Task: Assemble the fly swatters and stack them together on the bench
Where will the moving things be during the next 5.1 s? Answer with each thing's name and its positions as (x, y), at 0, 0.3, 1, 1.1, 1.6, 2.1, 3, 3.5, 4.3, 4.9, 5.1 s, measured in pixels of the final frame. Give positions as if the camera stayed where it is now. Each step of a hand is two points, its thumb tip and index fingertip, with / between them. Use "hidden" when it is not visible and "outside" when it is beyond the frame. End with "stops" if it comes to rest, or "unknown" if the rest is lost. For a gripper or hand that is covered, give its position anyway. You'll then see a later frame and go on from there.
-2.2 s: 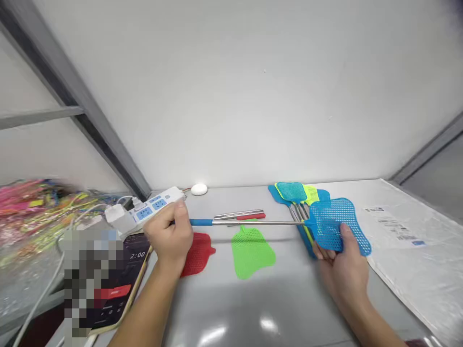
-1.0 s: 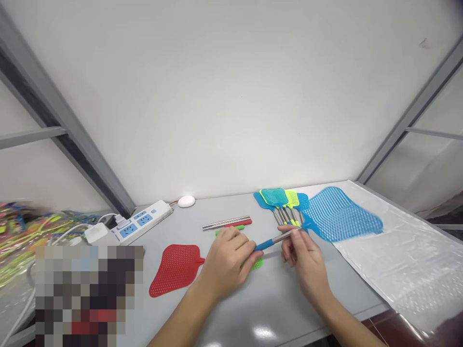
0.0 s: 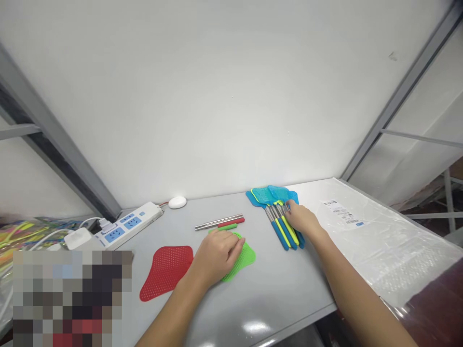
green mesh swatter head: (242, 257) (242, 257) (243, 263) (245, 269) (235, 291) (233, 286) stops
green handle grip: (224, 228) (224, 228) (224, 228) (224, 228) (224, 228) (228, 235) (229, 236) (235, 242) (220, 238) (220, 231) (220, 232)
telescopic metal rod: (219, 221) (219, 221) (219, 221) (219, 221) (204, 230) (211, 227) (215, 207) (219, 208) (206, 204) (210, 206) (215, 211)
left hand: (242, 242)/(233, 256) (242, 242)/(234, 256) (245, 255)/(240, 264) (247, 259)/(239, 270) (248, 259)/(236, 270) (218, 243)/(214, 239) (235, 235)/(228, 237) (241, 241)/(232, 243) (222, 230)/(218, 238) (222, 231)/(216, 237) (221, 233)/(216, 242)
right hand: (285, 211)/(287, 206) (288, 211)/(285, 206) (239, 218)/(237, 222) (231, 216)/(229, 221) (214, 225)/(216, 229) (212, 225)/(211, 226) (223, 209)/(224, 210) (230, 204)/(231, 203) (213, 205)/(212, 209) (210, 212)/(205, 215) (203, 213)/(195, 208)

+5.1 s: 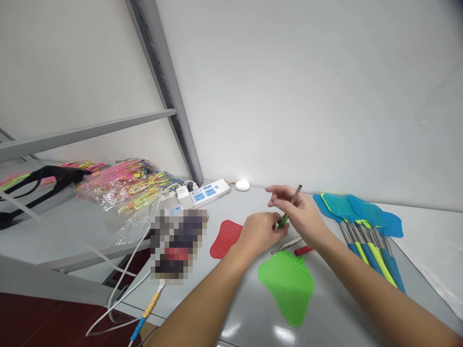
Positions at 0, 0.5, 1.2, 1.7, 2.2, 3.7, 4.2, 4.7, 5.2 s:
green mesh swatter head: (289, 283) (289, 283) (289, 283) (289, 283) (289, 283) (374, 297) (368, 299) (373, 307) (374, 314)
green handle grip: (280, 224) (287, 221) (274, 230) (275, 233) (264, 213) (261, 266) (265, 271) (267, 275) hidden
telescopic metal rod: (292, 202) (312, 205) (302, 211) (298, 209) (269, 192) (299, 286) (303, 291) (304, 298) (307, 305)
left hand: (283, 225)/(277, 232) (295, 223)/(286, 229) (241, 196)/(270, 202) (250, 195)/(277, 210) (273, 209)/(273, 205) (280, 288)/(288, 277) (276, 291)/(290, 282) (277, 295)/(293, 289) (278, 299)/(296, 299)
right hand: (276, 199)/(268, 192) (338, 165)/(317, 197) (326, 178)/(303, 208) (315, 178)/(299, 206) (273, 208)/(274, 182) (448, 340)/(409, 327) (421, 327)/(393, 316) (407, 334)/(393, 321) (399, 337)/(389, 334)

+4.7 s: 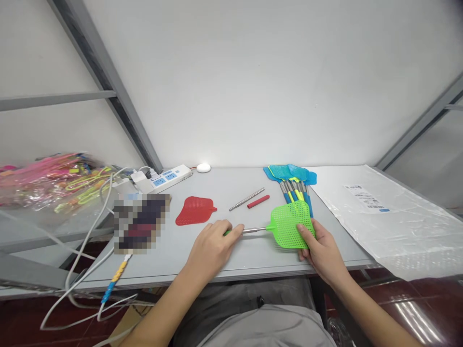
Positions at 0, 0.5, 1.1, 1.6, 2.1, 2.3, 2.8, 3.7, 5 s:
green mesh swatter head: (292, 226) (292, 229) (291, 228) (294, 232) (296, 224) (295, 218) (295, 218) (359, 214) (429, 202)
green handle grip: (227, 232) hidden hidden hidden (232, 245) (230, 248) (183, 262) (177, 255) (161, 246)
telescopic metal rod: (248, 230) (250, 233) (250, 234) (249, 239) (254, 240) (252, 242) (252, 241) (265, 233) (286, 226)
left hand: (230, 235)/(241, 228) (230, 236)/(243, 233) (241, 238)/(243, 233) (240, 241)/(241, 240) (245, 247)/(245, 241) (245, 250)/(248, 239) (244, 245)/(236, 251) (237, 242)/(238, 241) (226, 239)/(216, 242)
right hand: (299, 226)/(297, 226) (296, 230)/(295, 233) (299, 230)/(297, 233) (296, 239)/(294, 240) (283, 239)/(278, 233) (266, 237)/(261, 238) (269, 233)/(264, 236) (296, 223)/(290, 227) (324, 221)/(316, 223)

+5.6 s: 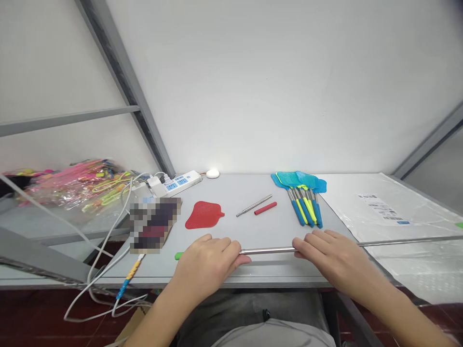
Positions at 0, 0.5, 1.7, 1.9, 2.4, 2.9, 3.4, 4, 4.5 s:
green mesh swatter head: (459, 226) hidden hidden hidden (417, 217) (424, 223) (365, 226) (310, 214) (306, 221)
green handle grip: (182, 255) (218, 243) (213, 247) (211, 244) (237, 250) (206, 245) (217, 248) (207, 243) (230, 233)
telescopic metal rod: (318, 248) (328, 238) (311, 235) (311, 236) (331, 239) (297, 238) (275, 238) (244, 234) (252, 230)
left hand: (244, 255)/(226, 259) (227, 247)/(218, 247) (212, 250)/(208, 249) (208, 247)/(205, 246) (239, 257)/(232, 258) (213, 249)/(210, 248) (216, 250)/(210, 250) (209, 245)/(205, 246) (234, 235)/(227, 239)
right hand: (302, 248)/(299, 245) (333, 240)/(340, 242) (297, 241)/(298, 238) (315, 239)/(314, 237) (273, 253)/(277, 256) (306, 244)/(302, 245) (313, 235)/(297, 240) (309, 226)/(320, 187) (302, 218)/(303, 203)

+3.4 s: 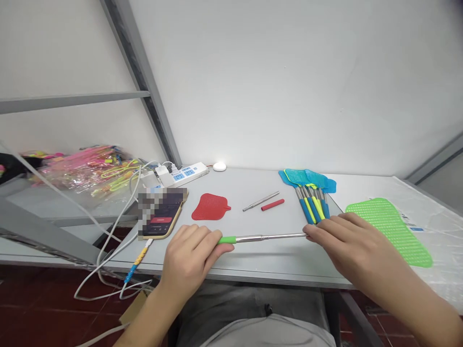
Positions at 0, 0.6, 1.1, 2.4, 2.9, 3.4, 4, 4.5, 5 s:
green mesh swatter head: (389, 229) (324, 213) (318, 220) (310, 170) (307, 173) (310, 173) stops
green handle grip: (225, 240) (215, 234) (238, 226) (313, 208) (317, 211) (321, 208) (323, 205) (323, 206) (322, 210)
telescopic metal rod: (286, 235) (253, 228) (260, 226) (310, 187) (311, 192) (315, 191) stops
telescopic metal rod: (261, 200) (261, 200) (261, 200) (261, 200) (261, 200) (261, 200) (261, 200) (261, 200) (271, 191)
left hand: (225, 243)/(218, 242) (218, 237)/(213, 237) (243, 229)/(235, 232) (320, 189)/(314, 185) (319, 193)/(313, 187) (320, 195)/(317, 201) (323, 220)/(318, 217) (325, 223)/(319, 213) (284, 205)/(279, 199)
right hand: (327, 235)/(309, 238) (325, 225)/(343, 184) (318, 217)/(319, 201) (329, 212)/(327, 208) (326, 214)/(324, 208) (329, 214)/(326, 209) (329, 215)/(324, 210) (328, 216)/(322, 213) (321, 218)/(323, 205)

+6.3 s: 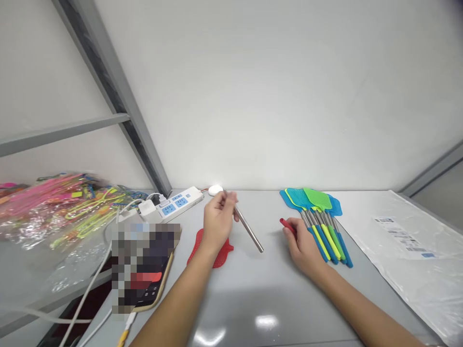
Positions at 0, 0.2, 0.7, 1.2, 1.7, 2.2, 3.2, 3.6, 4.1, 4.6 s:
telescopic metal rod: (245, 225) (238, 216) (245, 226) (282, 214) (276, 213) (287, 209) (309, 206) (305, 213) (293, 229) (281, 238)
red handle grip: (287, 226) (279, 241) (274, 252) (288, 234) (287, 242) (288, 238) (289, 230) (288, 239) (268, 245) (261, 249)
left hand: (234, 194)/(236, 205) (216, 193)/(225, 202) (226, 199)/(235, 210) (283, 191)/(285, 206) (279, 202)/(285, 217) (297, 205)/(297, 221) (283, 241)/(279, 253) (285, 247)/(275, 260) (243, 213)/(267, 227) (242, 215)/(263, 234)
right hand: (286, 229)/(283, 227) (277, 244)/(279, 251) (269, 252)/(275, 263) (282, 235)/(279, 245) (280, 241)/(281, 254) (280, 237)/(276, 235) (316, 182)/(316, 198) (310, 187)/(314, 199) (310, 198)/(305, 223) (299, 205)/(294, 235)

